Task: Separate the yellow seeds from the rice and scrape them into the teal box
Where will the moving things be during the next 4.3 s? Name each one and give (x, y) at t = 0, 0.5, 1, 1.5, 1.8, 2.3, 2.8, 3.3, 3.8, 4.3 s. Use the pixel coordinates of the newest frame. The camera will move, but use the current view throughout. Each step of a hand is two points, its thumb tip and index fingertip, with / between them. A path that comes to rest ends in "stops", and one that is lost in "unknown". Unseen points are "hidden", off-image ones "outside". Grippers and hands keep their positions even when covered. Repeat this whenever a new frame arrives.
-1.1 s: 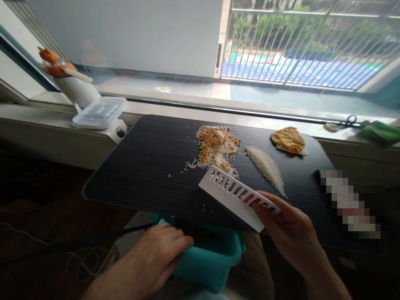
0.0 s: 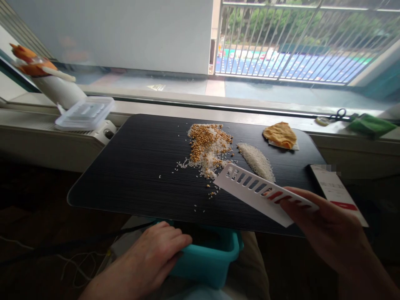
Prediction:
white slotted plastic scraper: (262, 193) (266, 224) (258, 225) (266, 189) (264, 190) (267, 210) (227, 224) (271, 182) (253, 182) (252, 177)
right hand: (279, 202)/(273, 194) (289, 230)/(279, 219) (279, 225)/(269, 217) (282, 196)/(276, 188) (282, 199)/(275, 190) (287, 214)/(277, 206) (251, 233)/(240, 227) (283, 192)/(282, 184) (267, 187)/(262, 181) (267, 185)/(263, 178)

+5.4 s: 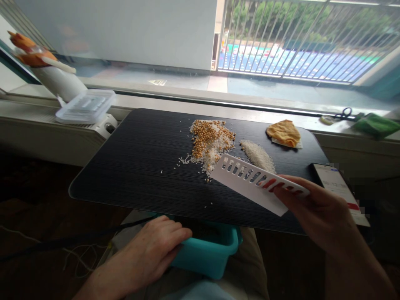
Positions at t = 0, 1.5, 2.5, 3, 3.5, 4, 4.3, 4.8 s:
white slotted plastic scraper: (258, 182) (214, 213) (250, 173) (250, 177) (277, 224) (249, 207) (255, 215) (273, 164)
teal plastic box: (199, 245) (172, 242) (199, 244) (199, 244) (202, 246) stops
left hand: (174, 244)/(189, 246) (147, 244)/(164, 242) (174, 243)/(190, 243) (174, 242)/(190, 242) (179, 245)/(191, 248) (179, 245)/(193, 247) (179, 244)/(192, 247) (178, 244)/(197, 242)
right hand: (272, 190)/(266, 184) (228, 219)/(216, 218) (263, 178)/(258, 174) (265, 184)/(259, 179) (300, 227)/(289, 217) (268, 210)/(258, 205) (276, 216)/(265, 208) (286, 167)/(283, 162)

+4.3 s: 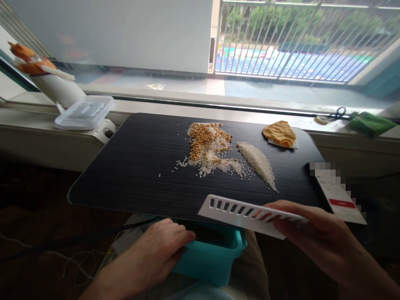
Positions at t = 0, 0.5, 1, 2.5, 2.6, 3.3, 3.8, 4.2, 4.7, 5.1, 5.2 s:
white slotted plastic scraper: (251, 216) (269, 165) (251, 166) (260, 232) (255, 226) (239, 195) (252, 190) (251, 194) (253, 201) (260, 190) (255, 190)
teal plastic box: (202, 249) (203, 248) (203, 247) (204, 252) (200, 252) (180, 245) (194, 247) stops
left hand: (178, 247)/(191, 250) (177, 247)/(196, 245) (177, 247)/(195, 246) (179, 249)/(191, 254) (176, 248)/(188, 253) (155, 247)/(170, 249) (169, 246)/(183, 249) (169, 246)/(183, 248) (170, 247)/(183, 250) (172, 246)/(185, 249) (172, 246)/(186, 248)
right hand: (271, 217)/(261, 209) (281, 168)/(278, 163) (262, 169)/(259, 167) (286, 234)/(275, 225) (276, 230)/(266, 222) (251, 202)/(243, 198) (267, 198)/(261, 192) (269, 202)/(261, 197) (271, 211)/(261, 203) (277, 197)/(271, 191) (273, 198)/(267, 192)

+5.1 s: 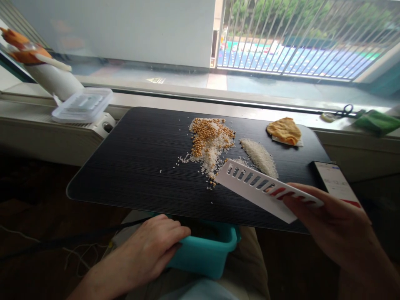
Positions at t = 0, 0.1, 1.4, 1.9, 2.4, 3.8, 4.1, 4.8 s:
white slotted plastic scraper: (265, 188) (260, 188) (246, 195) (265, 185) (254, 183) (223, 211) (267, 181) (257, 184)
right hand: (283, 196)/(276, 189) (279, 196)/(272, 191) (262, 202)/(252, 197) (282, 195)/(274, 189) (271, 189)/(263, 185) (246, 212)/(235, 212) (283, 191)/(278, 183) (275, 188)/(268, 184)

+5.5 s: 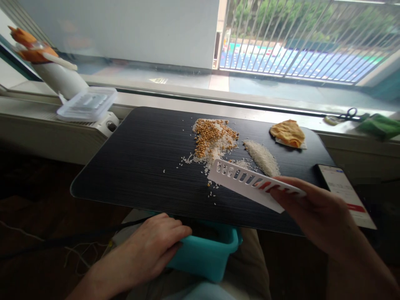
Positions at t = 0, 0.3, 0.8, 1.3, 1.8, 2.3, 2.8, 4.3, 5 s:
white slotted plastic scraper: (254, 184) (250, 194) (267, 203) (269, 166) (264, 166) (266, 173) (265, 181) (266, 186) (277, 212)
left hand: (174, 241)/(189, 243) (172, 241)/(187, 244) (176, 241)/(192, 244) (179, 242)/(197, 236) (177, 242)/(195, 240) (179, 240)/(196, 239) (177, 240)/(194, 241) (178, 241)/(193, 243) (180, 242)/(191, 244)
right hand: (272, 192)/(264, 187) (267, 201)/(258, 196) (285, 208)/(278, 200) (284, 167)/(278, 163) (280, 167)/(275, 165) (283, 174)/(276, 171) (283, 182)/(275, 179) (286, 189)/(278, 185) (299, 211)/(288, 204)

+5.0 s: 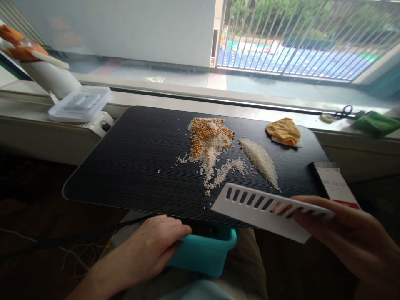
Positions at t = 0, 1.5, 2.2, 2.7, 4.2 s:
white slotted plastic scraper: (270, 211) (255, 205) (251, 200) (227, 207) (229, 219)
right hand: (290, 210)/(281, 202) (273, 208)/(267, 200) (270, 203)/(264, 196) (248, 215)/(241, 208) (254, 221)/(244, 219)

